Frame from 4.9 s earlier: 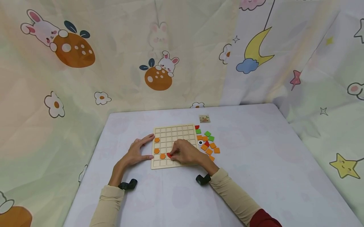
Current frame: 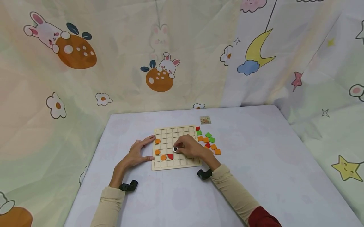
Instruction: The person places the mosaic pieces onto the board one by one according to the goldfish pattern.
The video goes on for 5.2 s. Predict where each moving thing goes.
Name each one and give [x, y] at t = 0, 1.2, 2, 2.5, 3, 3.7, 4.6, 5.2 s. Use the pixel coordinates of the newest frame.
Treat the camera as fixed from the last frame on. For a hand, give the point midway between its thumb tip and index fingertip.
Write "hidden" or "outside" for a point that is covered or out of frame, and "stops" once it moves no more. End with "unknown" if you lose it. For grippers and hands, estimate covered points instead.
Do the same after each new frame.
right hand: [175, 151] [171, 151] [170, 151] [173, 148] [188, 146] [206, 144] [209, 146] [209, 145]

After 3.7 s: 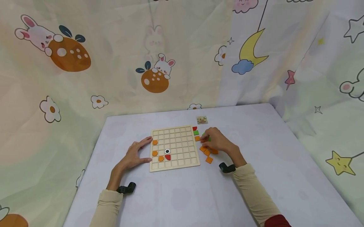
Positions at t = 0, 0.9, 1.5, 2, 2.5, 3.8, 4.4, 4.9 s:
orange square tile: [202, 139] [202, 139] [202, 139] [202, 139] [202, 139] [192, 139] [181, 143] [176, 145]
right hand: [203, 143] [206, 145] [206, 145] [204, 141] [202, 140] [193, 141] [183, 144] [178, 145]

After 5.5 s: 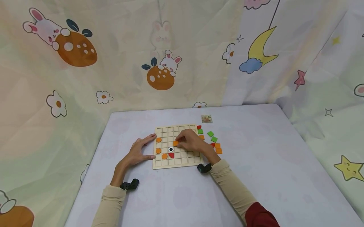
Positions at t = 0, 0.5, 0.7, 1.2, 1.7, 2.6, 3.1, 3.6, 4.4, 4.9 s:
right hand: [177, 144] [174, 144] [174, 144] [173, 144] [172, 145] [191, 135] [199, 131] [204, 131] [204, 128] [201, 126]

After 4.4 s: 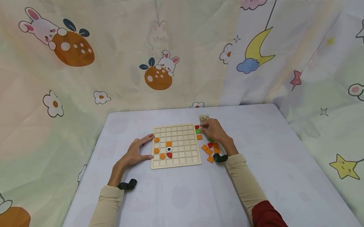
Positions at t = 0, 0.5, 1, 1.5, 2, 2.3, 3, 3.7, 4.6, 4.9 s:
red quarter-circle tile: [197, 127] [196, 127] [197, 127] [195, 124] [183, 128] [176, 132] [168, 139] stops
right hand: [202, 128] [199, 126] [200, 127] [196, 123] [184, 125] [177, 129] [168, 136] [169, 139] [178, 135] [189, 134]

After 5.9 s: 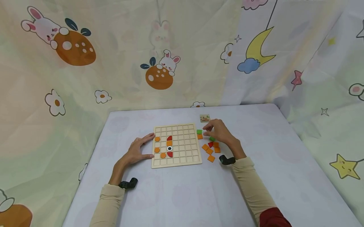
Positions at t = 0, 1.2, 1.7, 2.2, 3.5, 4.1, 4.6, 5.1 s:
orange square tile: [200, 137] [200, 137] [201, 137] [201, 138] [184, 148] [178, 153] stops
right hand: [205, 132] [200, 138] [202, 138] [203, 139] [187, 149] [180, 154] stops

